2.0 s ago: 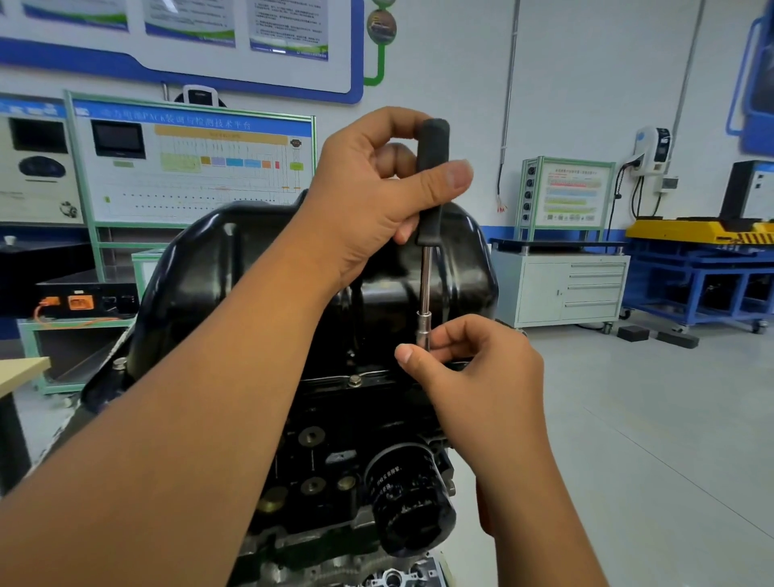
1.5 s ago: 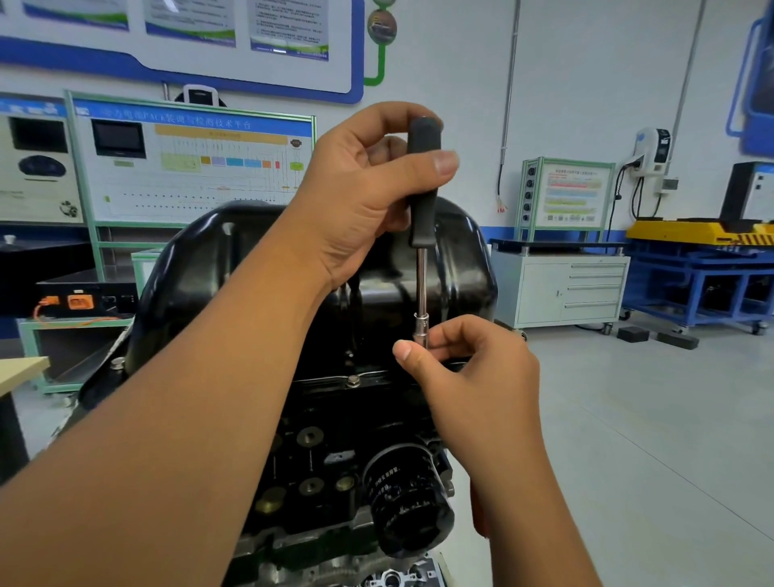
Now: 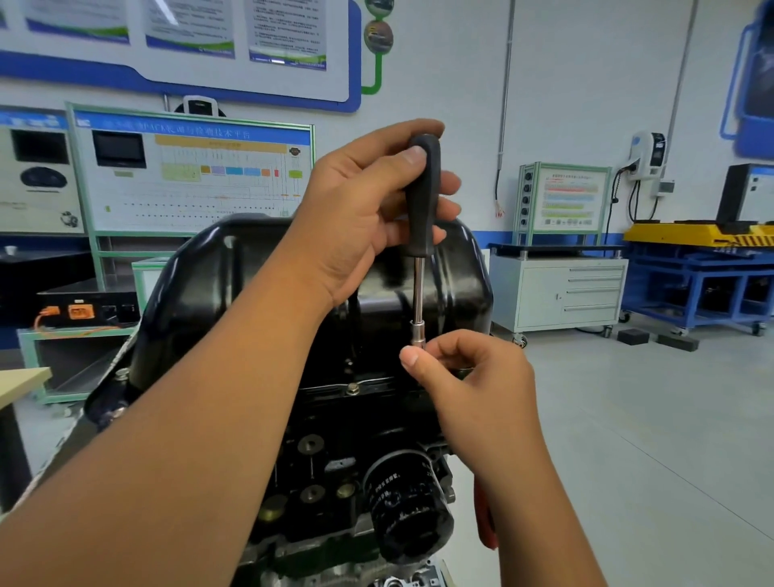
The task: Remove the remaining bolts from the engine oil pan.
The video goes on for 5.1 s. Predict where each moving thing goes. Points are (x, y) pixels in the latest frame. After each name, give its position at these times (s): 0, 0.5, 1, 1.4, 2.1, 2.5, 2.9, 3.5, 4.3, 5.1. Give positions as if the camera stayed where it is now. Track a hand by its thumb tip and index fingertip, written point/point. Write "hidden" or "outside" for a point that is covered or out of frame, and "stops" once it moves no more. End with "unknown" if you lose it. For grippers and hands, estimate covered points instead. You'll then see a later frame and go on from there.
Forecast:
left hand: (414, 158)/(437, 135) (421, 161)/(439, 136) (435, 169)/(437, 140) (437, 175)/(414, 137) (428, 175)/(440, 134) (451, 186)/(433, 146) (447, 196)/(436, 153) (439, 193)/(429, 142) (447, 182)/(433, 122) (412, 171)/(427, 128)
right hand: (405, 350)/(417, 370) (395, 362)/(423, 362) (395, 361)/(421, 365) (395, 360)/(421, 365) (400, 355)/(419, 363) (395, 351)/(418, 361) (398, 347)/(422, 361) (396, 358)/(423, 361) (397, 365)/(424, 367) (403, 353)/(420, 361)

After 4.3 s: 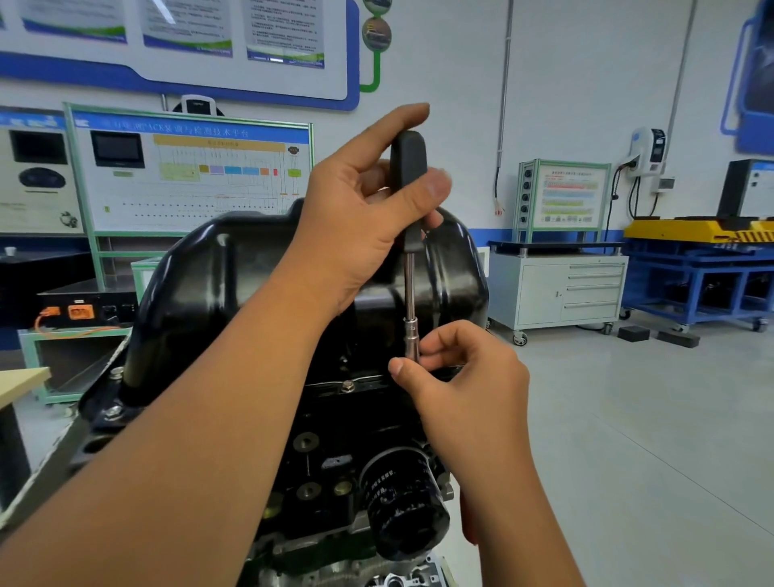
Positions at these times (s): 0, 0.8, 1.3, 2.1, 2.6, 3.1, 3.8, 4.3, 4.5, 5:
black-handled socket driver: (410, 246) (409, 243) (419, 244) (419, 245) (424, 245) (421, 245) (411, 246) (421, 246) (421, 245) (430, 244)
left hand: (440, 178)/(426, 118) (405, 167)/(420, 123) (418, 177)/(425, 130) (437, 176)/(417, 122) (417, 165)/(428, 125) (431, 176)/(432, 121) (445, 167)/(419, 95) (447, 185)/(427, 125) (431, 170)/(430, 127) (438, 189)/(435, 128)
right hand: (392, 362)/(419, 363) (398, 350)/(415, 358) (398, 348)/(416, 361) (395, 357)/(415, 364) (400, 348)/(415, 361) (401, 348)/(414, 359) (394, 352)/(415, 363) (393, 356)/(416, 364) (396, 354)/(416, 361) (400, 351)/(420, 355)

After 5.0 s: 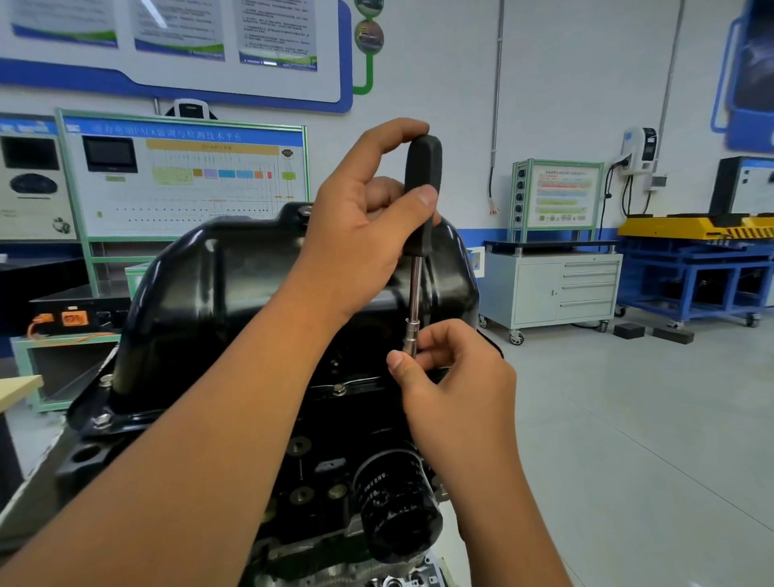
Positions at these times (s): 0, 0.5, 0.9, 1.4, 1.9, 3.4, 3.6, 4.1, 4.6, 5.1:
left hand: (425, 191)/(420, 131) (423, 186)/(420, 133) (441, 196)/(413, 124) (420, 187)/(415, 132) (416, 188)/(414, 135) (418, 190)/(417, 130) (422, 199)/(414, 131) (409, 192)/(417, 126) (422, 201)/(424, 125) (429, 207)/(421, 132)

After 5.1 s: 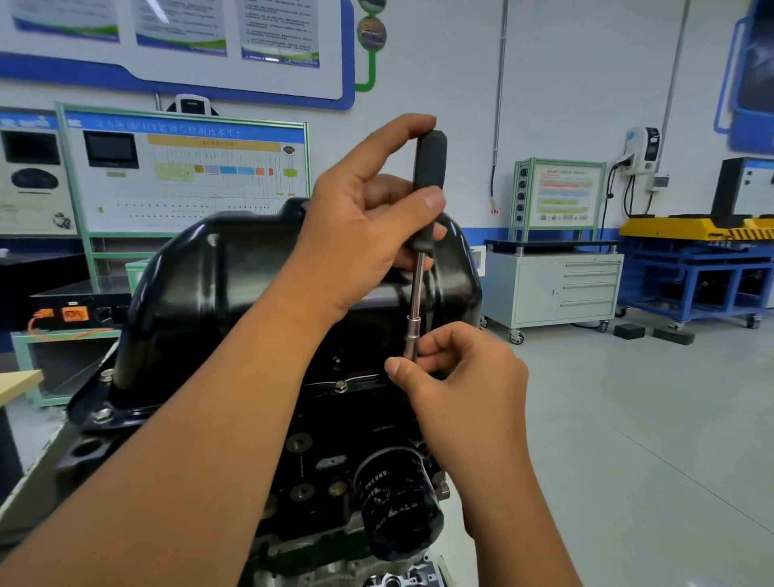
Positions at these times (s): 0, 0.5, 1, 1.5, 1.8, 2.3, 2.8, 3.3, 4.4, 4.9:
left hand: (433, 203)/(426, 127) (444, 211)/(430, 122) (439, 210)/(421, 122) (440, 208)/(426, 124) (437, 221)/(422, 124) (440, 218)/(421, 129) (423, 212)/(425, 124) (423, 214)/(419, 126) (440, 168)/(450, 152) (439, 158)/(460, 149)
right hand: (387, 362)/(414, 365) (386, 356)/(409, 365) (383, 358)/(410, 365) (383, 359)/(410, 365) (377, 359)/(410, 364) (381, 359)/(412, 364) (380, 357)/(409, 365) (385, 357)/(411, 364) (431, 371)/(408, 365) (402, 361)/(411, 375)

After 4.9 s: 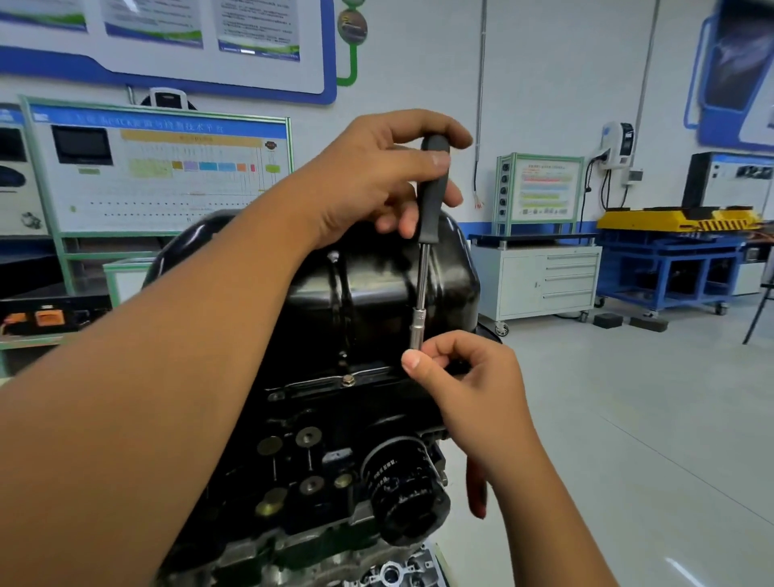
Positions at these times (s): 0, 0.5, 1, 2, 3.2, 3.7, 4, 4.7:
left hand: (439, 156)/(459, 147) (444, 172)/(445, 148) (440, 164)/(429, 153) (442, 159)/(433, 147) (427, 158)/(445, 135) (423, 158)/(451, 135) (441, 166)/(441, 136) (435, 172)/(448, 136)

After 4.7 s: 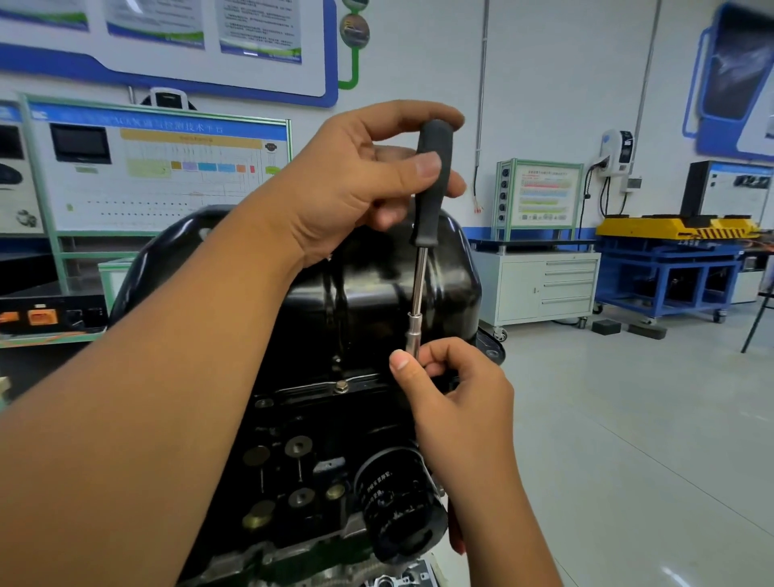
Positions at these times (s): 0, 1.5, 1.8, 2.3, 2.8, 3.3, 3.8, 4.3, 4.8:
left hand: (436, 167)/(450, 130) (436, 173)/(452, 127) (450, 173)/(449, 126) (449, 172)/(436, 133) (431, 172)/(429, 126) (434, 171)/(431, 125) (443, 172)/(430, 121) stops
right hand: (396, 351)/(411, 370) (398, 353)/(409, 366) (394, 353)/(411, 368) (398, 351)/(408, 372) (393, 352)/(408, 372) (392, 352)/(412, 362) (394, 350)/(417, 354) (393, 355)/(407, 364) (393, 358)/(411, 361)

